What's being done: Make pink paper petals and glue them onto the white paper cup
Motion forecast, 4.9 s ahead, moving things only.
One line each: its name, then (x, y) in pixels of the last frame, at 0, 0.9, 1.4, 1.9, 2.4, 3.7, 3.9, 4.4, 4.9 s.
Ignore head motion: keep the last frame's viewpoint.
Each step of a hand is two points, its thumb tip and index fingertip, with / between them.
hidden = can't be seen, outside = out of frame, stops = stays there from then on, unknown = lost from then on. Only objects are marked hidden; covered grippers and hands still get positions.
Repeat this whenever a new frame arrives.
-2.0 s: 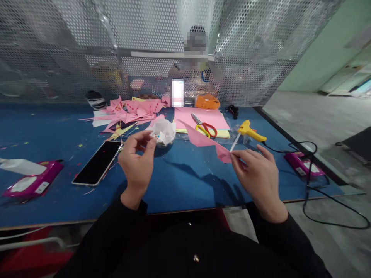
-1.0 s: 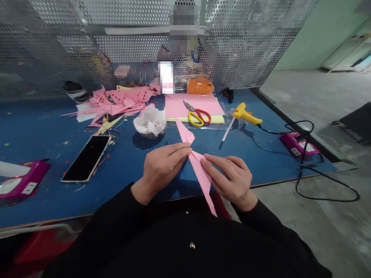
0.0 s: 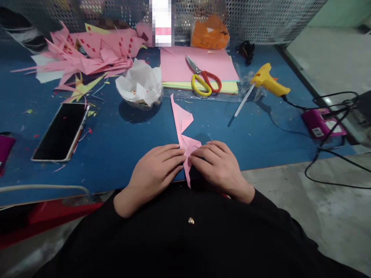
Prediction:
left hand: (182, 164)/(188, 160) (183, 155)/(182, 159) (183, 153)/(179, 157) (183, 155)/(183, 154) (183, 156)/(183, 154) (187, 177)/(187, 159) (188, 177)/(187, 159) (187, 177)/(186, 160) (191, 175)/(186, 149)
right hand: (196, 161)/(190, 162) (194, 155)/(194, 158) (194, 155)/(196, 158) (194, 155)/(197, 159) (194, 156)/(196, 158) (199, 173)/(190, 161) (200, 174)/(190, 163) (197, 174)/(186, 164) (198, 173)/(189, 163)

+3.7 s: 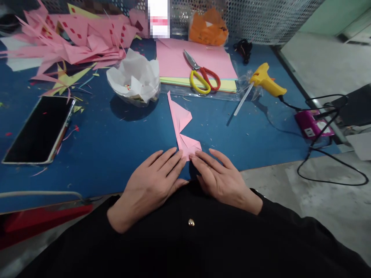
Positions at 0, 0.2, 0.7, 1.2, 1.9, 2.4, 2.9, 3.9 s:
folded pink paper piece: (181, 133) (181, 132) (181, 133) (181, 133) (180, 132) (180, 134) (180, 132) (192, 131)
left hand: (186, 179)/(186, 159) (187, 179)/(185, 159) (186, 179)/(185, 160) (190, 177)/(185, 149) (185, 178)/(187, 161) (176, 162)/(176, 150) (179, 156)/(177, 158) (104, 105)/(127, 106)
right hand: (198, 174)/(189, 162) (199, 175)/(190, 163) (196, 175)/(185, 164) (197, 174)/(188, 164) (193, 177)/(187, 160) (202, 171)/(190, 158) (213, 141)/(205, 132) (227, 140)/(227, 141)

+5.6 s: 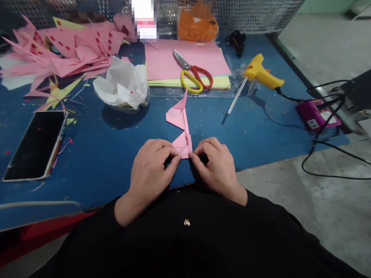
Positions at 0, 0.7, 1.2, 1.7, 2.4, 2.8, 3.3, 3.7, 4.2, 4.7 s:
folded pink paper piece: (183, 130) (184, 130) (181, 129) (179, 131) (157, 113) (110, 94) (96, 79) (111, 85) (112, 109) (119, 118)
left hand: (179, 153)/(177, 158) (183, 164)/(190, 157) (187, 174)/(190, 157) (177, 182)/(178, 163) (152, 119)/(156, 129) (59, 63)/(82, 89) (25, 63)/(44, 83) (57, 83)/(66, 88) (38, 75)/(30, 53) (114, 108)/(122, 115)
right hand: (192, 151)/(195, 157) (193, 152)/(194, 152) (193, 172)/(188, 151) (192, 164)/(185, 153) (162, 115)/(151, 110) (97, 41)/(87, 36) (146, 48)/(145, 62) (146, 63)/(150, 69) (155, 65)/(139, 40) (208, 45)/(204, 12)

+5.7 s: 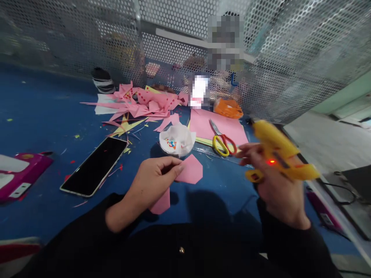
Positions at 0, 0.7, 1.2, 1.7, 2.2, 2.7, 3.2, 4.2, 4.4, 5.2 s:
folded pink paper piece: (181, 176) (188, 185) (178, 170) stops
yellow hot glue gun: (278, 151) (212, 164) (221, 185) (214, 189) (214, 190) (213, 190) (214, 190) (214, 190) (214, 190) (215, 187)
left hand: (184, 165)/(186, 169) (189, 173)/(191, 182) (185, 160)/(186, 161) (186, 159)/(190, 160) (187, 160)/(190, 160) (187, 160)/(191, 161) (186, 160)/(190, 162) (186, 160)/(190, 163) (185, 160)/(189, 163) (185, 161)/(186, 162)
right hand: (251, 155)/(247, 156) (195, 169)/(201, 168) (206, 193)/(205, 188) (195, 196)/(202, 193) (195, 196)/(203, 195) (195, 194)/(203, 194) (196, 195)/(203, 195) (195, 194)/(204, 196) (197, 194)/(203, 195) (197, 191)/(206, 193)

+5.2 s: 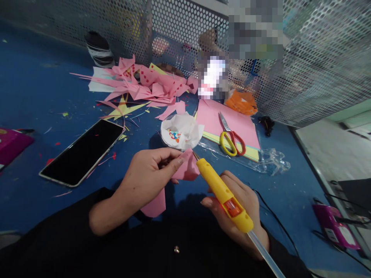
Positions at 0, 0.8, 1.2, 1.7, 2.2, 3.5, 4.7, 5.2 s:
folded pink paper piece: (181, 171) (176, 171) (177, 179) (171, 173) (176, 183) (180, 195) (174, 181) (173, 177)
yellow hot glue gun: (224, 195) (279, 152) (280, 155) (284, 160) stops
white paper cup with beads: (181, 132) (181, 132) (181, 132) (180, 134) (189, 150) (194, 156) stops
small red-orange bead: hidden hidden hidden hidden hidden hidden (198, 150) (189, 173)
left hand: (190, 159)/(191, 160) (186, 154)/(184, 154) (181, 166)/(181, 175) (173, 163)/(177, 170) (181, 173)/(178, 183) (180, 184)/(179, 196) (178, 169)/(178, 179) (182, 164)/(183, 169)
right hand: (203, 199)/(212, 200) (277, 158)/(282, 156) (276, 151)/(281, 146) (192, 150)/(186, 152) (198, 176)/(190, 172) (190, 159)/(191, 165) (202, 150)/(200, 155) (193, 175)/(189, 177)

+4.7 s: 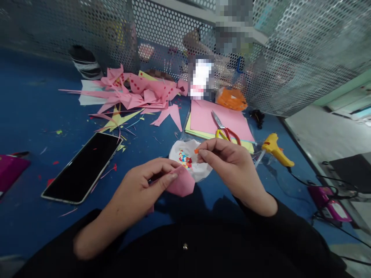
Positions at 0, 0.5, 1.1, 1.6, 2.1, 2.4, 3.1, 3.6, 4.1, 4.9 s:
folded pink paper piece: (177, 184) (177, 181) (179, 179) (182, 186) (185, 188) (181, 181) (185, 179) (186, 189) (186, 190) (183, 188)
small red-orange bead: (197, 151) (190, 175) (192, 171) (204, 171) (219, 172) (229, 172) (202, 175) (196, 175) (190, 174) (186, 173)
left hand: (180, 172)/(181, 181) (183, 167)/(184, 171) (176, 175)/(180, 176) (184, 178)/(188, 177) (183, 180)/(188, 180) (176, 178)/(177, 181) (186, 177)/(174, 174) (191, 176)/(189, 180) (192, 175)/(189, 178) (190, 173)/(185, 176)
right hand: (200, 151)/(199, 156) (195, 175)/(191, 179) (197, 170)/(193, 171) (191, 177)/(186, 176) (193, 178)/(190, 179) (230, 169)/(230, 174) (205, 173)/(205, 177) (197, 175)/(196, 178) (196, 175)/(195, 178) (200, 175)/(197, 166)

